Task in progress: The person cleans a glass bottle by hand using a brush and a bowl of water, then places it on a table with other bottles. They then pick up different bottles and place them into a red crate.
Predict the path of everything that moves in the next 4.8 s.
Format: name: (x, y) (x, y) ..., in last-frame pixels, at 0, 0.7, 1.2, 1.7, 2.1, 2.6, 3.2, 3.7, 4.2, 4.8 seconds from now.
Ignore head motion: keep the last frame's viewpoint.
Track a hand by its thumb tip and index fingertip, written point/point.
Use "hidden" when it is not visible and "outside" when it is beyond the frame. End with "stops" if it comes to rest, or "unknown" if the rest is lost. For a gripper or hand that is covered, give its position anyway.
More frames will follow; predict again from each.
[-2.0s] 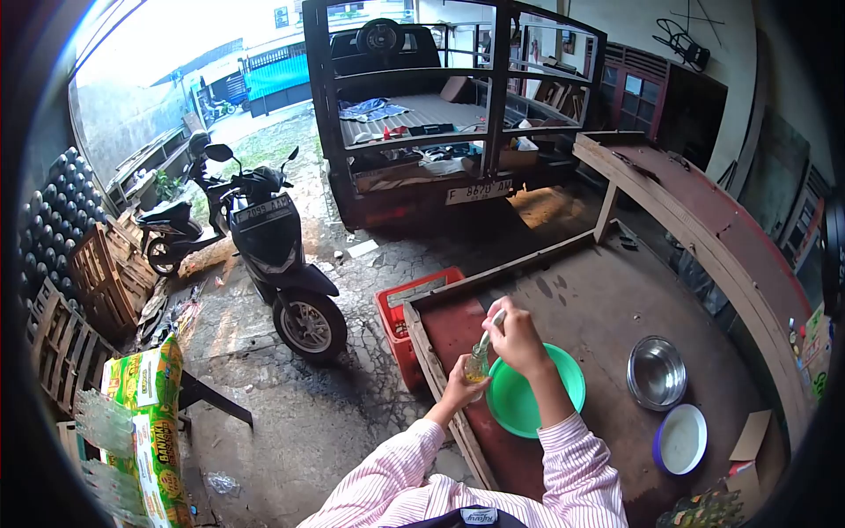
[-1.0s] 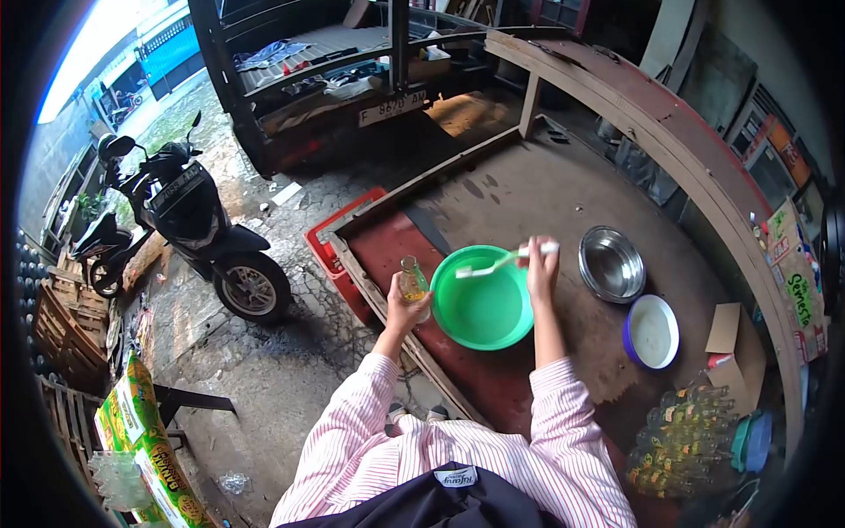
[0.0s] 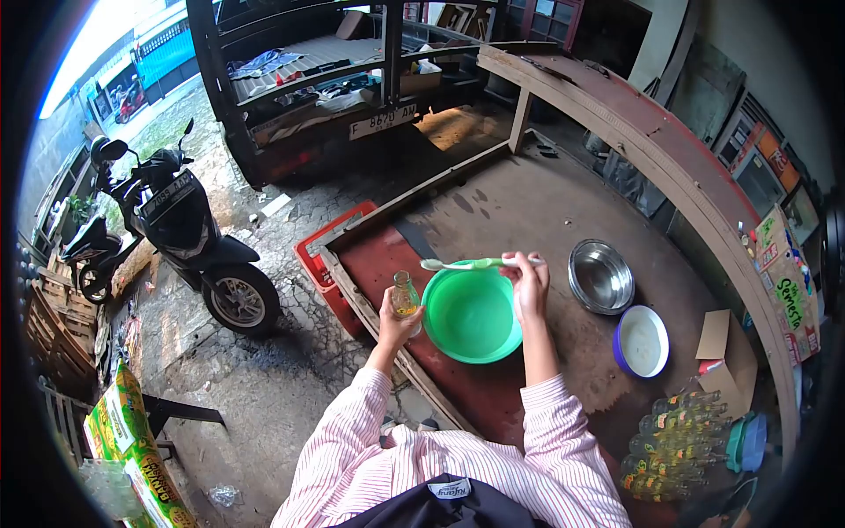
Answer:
white and green toothbrush: (483, 264) (407, 247) (394, 255) (399, 251) (400, 238) (396, 244) (401, 250) (401, 249) (399, 263) (396, 262)
right hand: (519, 250)/(526, 252) (402, 219)/(407, 207) (383, 237)/(390, 226) (398, 237)/(402, 223) (399, 234)/(408, 211) (395, 245)/(401, 224) (395, 241)/(398, 232) (396, 238)/(401, 228) (395, 246)/(396, 239) (384, 234)/(388, 240)

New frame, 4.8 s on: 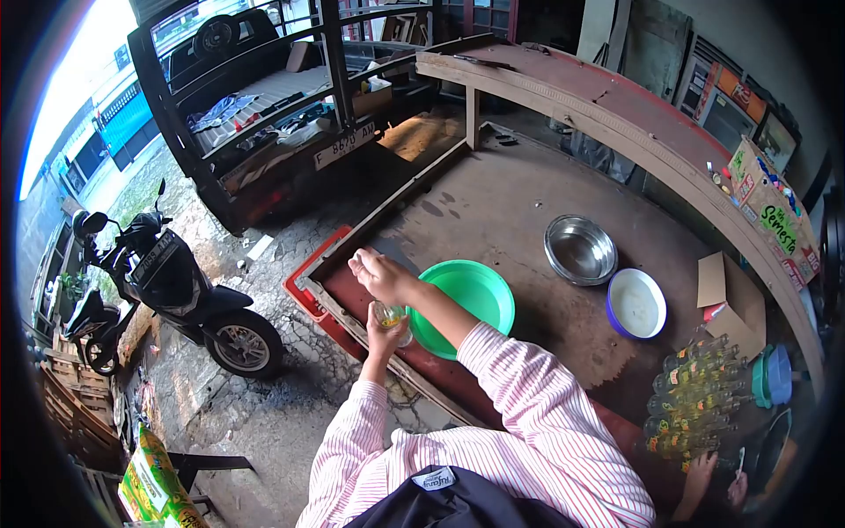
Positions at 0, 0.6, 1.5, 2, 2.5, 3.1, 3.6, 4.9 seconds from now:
white and green toothbrush: (367, 279) (364, 262) (478, 307) (483, 337) stops
glass bottle with yellow label: (391, 315) (389, 312) (388, 313) (383, 344) (582, 376) (660, 349) (636, 329) (506, 271)
left hand: (407, 313)/(387, 297) (406, 311)/(385, 297) (405, 312)/(383, 294) (402, 350)/(389, 321) (458, 395)/(443, 349) (428, 390)/(419, 367) (382, 434)/(368, 418) (328, 408)/(312, 393)
right hand: (349, 255)/(355, 259) (356, 251)/(359, 240) (481, 305)/(484, 305) (433, 387)/(465, 332) (553, 382)/(573, 365) (636, 352)/(652, 337) (610, 337)/(625, 313) (486, 281)/(503, 261)

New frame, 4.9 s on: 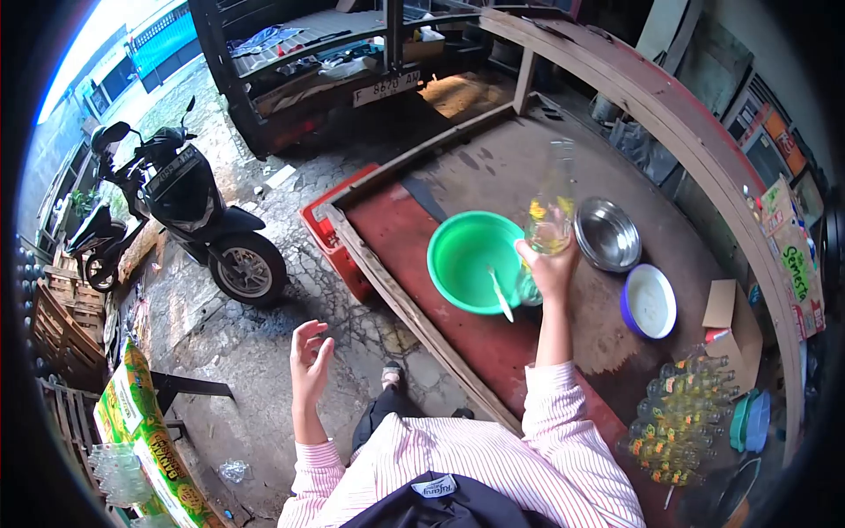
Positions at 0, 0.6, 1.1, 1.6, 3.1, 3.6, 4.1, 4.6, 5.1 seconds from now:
glass bottle with yellow label: (548, 224) (422, 171) (362, 174) (335, 190) (219, 265) (232, 259) (302, 200) (566, 298) (618, 455)
left hand: (331, 337)/(317, 318) (307, 269)/(300, 254) (297, 236)/(294, 221) (292, 224)/(304, 212) (201, 251)/(211, 245) (214, 246)/(224, 239) (325, 196)/(331, 194) (539, 357)/(553, 324) (582, 458)/(614, 430)
right hand: (526, 230)/(547, 213) (392, 179)/(406, 158) (323, 183)/(334, 166) (301, 211)/(313, 179) (354, 276)/(371, 251) (361, 281)/(379, 257) (417, 284)/(430, 266) (599, 327)/(623, 321) (663, 458)/(667, 453)

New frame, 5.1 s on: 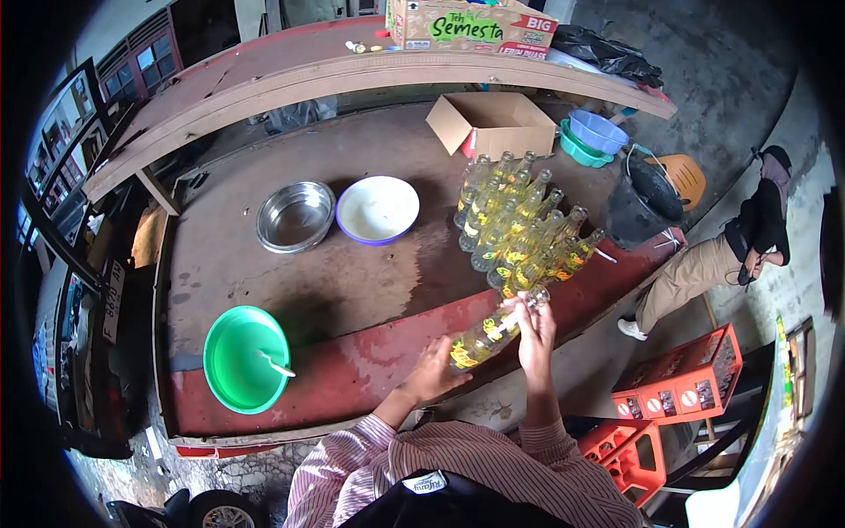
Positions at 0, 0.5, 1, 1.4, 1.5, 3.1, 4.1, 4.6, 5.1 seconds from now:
glass bottle with yellow label: (494, 333) (555, 298) (558, 291) (545, 287) stops
glass bottle with yellow label: (577, 256) (577, 256) (577, 256) (577, 256) (577, 256) (564, 264) (602, 179) (538, 177) (544, 179)
left hand: (470, 373)/(460, 329) (467, 353)/(455, 318) (461, 347)/(449, 315) (461, 339)/(452, 309) (458, 337)/(448, 309) (510, 300)/(495, 269) (397, 293)/(381, 273) (380, 299)/(365, 282) (380, 303)/(364, 287)
right hand: (521, 300)/(519, 291) (567, 280)/(573, 274) (564, 284)/(572, 267) (574, 284)/(592, 259) (559, 280)/(580, 258) (562, 278)/(565, 260) (611, 163)/(616, 165) (534, 166)/(543, 161) (544, 164)/(547, 164)

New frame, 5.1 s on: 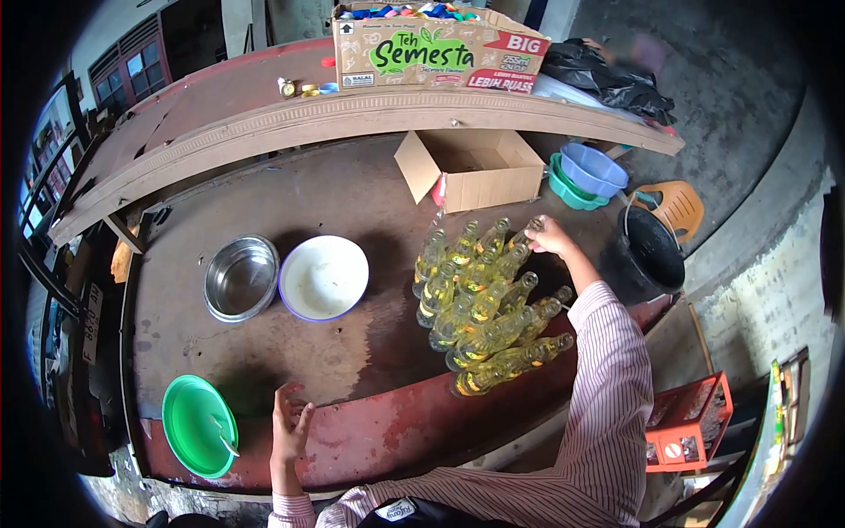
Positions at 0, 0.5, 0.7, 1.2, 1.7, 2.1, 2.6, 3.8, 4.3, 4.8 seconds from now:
glass bottle with yellow and white label: (543, 314) (543, 314) (543, 314) (540, 318) (587, 356) stops
left hand: (313, 404)/(297, 385) (297, 411)/(280, 390) (304, 409)/(288, 390) (310, 410)/(297, 392) (311, 416)/(300, 397) (340, 418)/(334, 397) (357, 473)/(360, 445) (483, 487)/(493, 461) (495, 493)/(505, 468) (463, 524)/(476, 501)
right hand: (522, 226)/(527, 223) (516, 224)/(528, 221) (517, 230)/(526, 222) (556, 297)/(559, 286) (604, 334)/(609, 325) (601, 342)/(619, 324) (513, 509)/(528, 503) outside outside outside

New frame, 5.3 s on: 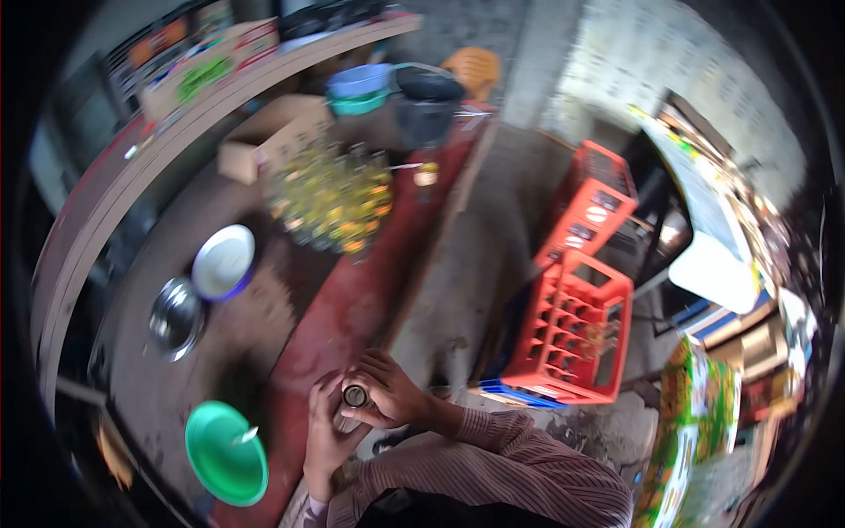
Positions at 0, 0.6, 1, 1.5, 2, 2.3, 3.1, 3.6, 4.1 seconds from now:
glass bottle with yellow and white label: (426, 172) (426, 172) (426, 172) (427, 172) (537, 275) (583, 378) (678, 453) (693, 400) (675, 304)
glass bottle with orange-yellow label: (353, 404) (287, 444) (289, 372) (289, 377) (281, 375) (304, 369) (304, 369) (304, 369) hidden
left hand: (369, 417)/(344, 374) (302, 438)/(271, 429) (298, 362)/(276, 357) (299, 365)/(268, 364) (295, 367)/(262, 362) (301, 372)/(264, 369) (600, 387)/(586, 372) (671, 406)/(674, 382) (671, 325)/(664, 308)
right hand: (344, 408)/(347, 380) (369, 285)/(373, 265) (429, 172)/(446, 157) (425, 151)/(431, 149) (558, 268)/(563, 263) (610, 380)/(616, 378) (696, 451)/(698, 450) (710, 392)/(713, 388) (704, 296)/(709, 278)

